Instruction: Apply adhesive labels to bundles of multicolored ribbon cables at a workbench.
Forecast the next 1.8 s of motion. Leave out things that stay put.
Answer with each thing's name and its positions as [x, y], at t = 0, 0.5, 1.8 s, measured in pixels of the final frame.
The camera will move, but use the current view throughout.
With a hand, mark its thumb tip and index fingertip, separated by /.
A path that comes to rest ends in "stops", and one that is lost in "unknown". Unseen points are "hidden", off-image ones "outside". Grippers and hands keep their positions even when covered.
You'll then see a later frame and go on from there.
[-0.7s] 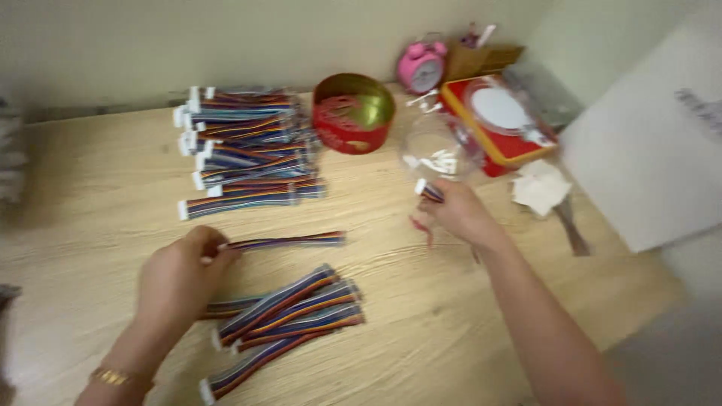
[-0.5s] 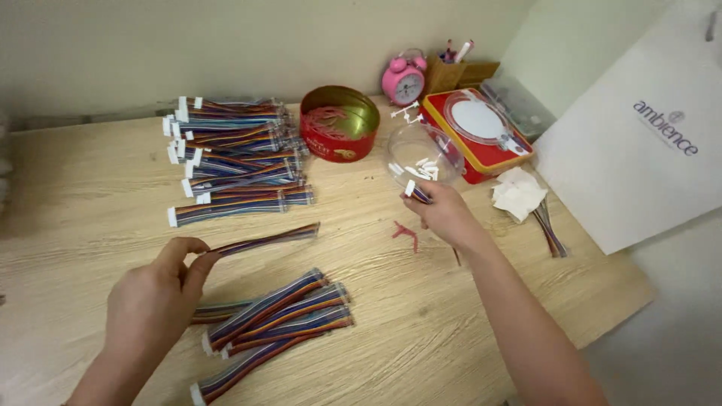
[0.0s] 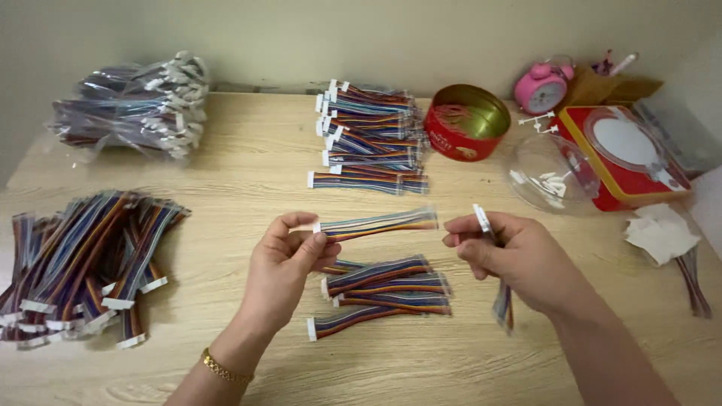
multicolored ribbon cable with white connector: [376, 224] [386, 228] [389, 242]
multicolored ribbon cable with white connector: [495, 259] [481, 239] [413, 288]
left hand: [318, 235]/[320, 223] [324, 249]/[331, 241] [341, 255]/[348, 248]
right hand: [461, 244]/[451, 231] [454, 221]/[450, 209] [387, 273]/[380, 252]

